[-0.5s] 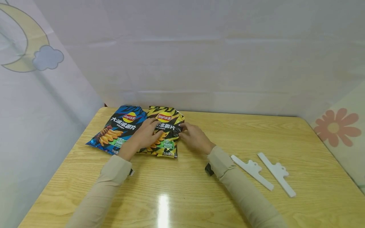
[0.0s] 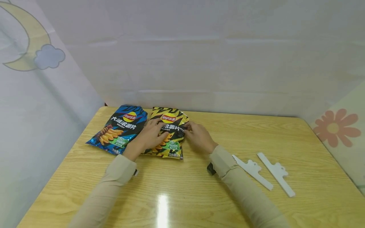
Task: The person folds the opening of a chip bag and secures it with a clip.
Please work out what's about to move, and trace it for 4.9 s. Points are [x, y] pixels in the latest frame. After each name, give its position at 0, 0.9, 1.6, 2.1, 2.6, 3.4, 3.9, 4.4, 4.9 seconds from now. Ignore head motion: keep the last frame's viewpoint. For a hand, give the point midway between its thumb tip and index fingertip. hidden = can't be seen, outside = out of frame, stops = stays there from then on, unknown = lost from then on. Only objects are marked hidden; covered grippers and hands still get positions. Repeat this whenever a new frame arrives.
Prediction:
yellow and black chip bag: [167, 132] [168, 133] [169, 133] [172, 136] [174, 138] [178, 141] [180, 143] stops
left hand: [171, 129] [166, 124] [167, 126] [170, 129] [172, 131] [175, 136] [176, 137] [173, 130] [173, 128]
right hand: [188, 129] [190, 130] [193, 131] [197, 132] [199, 134] [204, 136] stops

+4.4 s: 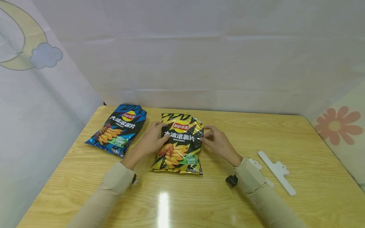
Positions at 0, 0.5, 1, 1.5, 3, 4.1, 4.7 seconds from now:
yellow and black chip bag: [179, 142] [179, 143] [180, 143] [183, 149] [185, 152] [185, 156] [185, 158]
left hand: [172, 129] [172, 127] [171, 127] [171, 129] [170, 122] [171, 125] [173, 127]
right hand: [206, 134] [206, 134] [206, 134] [208, 136] [209, 137] [209, 142] [209, 144]

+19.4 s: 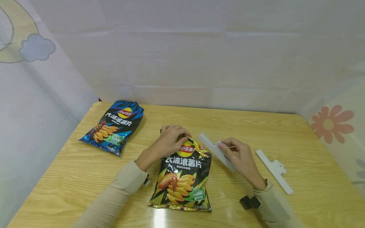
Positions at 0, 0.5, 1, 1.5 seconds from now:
white bag clip: [218, 151] [212, 152] [208, 151] [207, 151]
right hand: [224, 145] [218, 145] [213, 144] [211, 145]

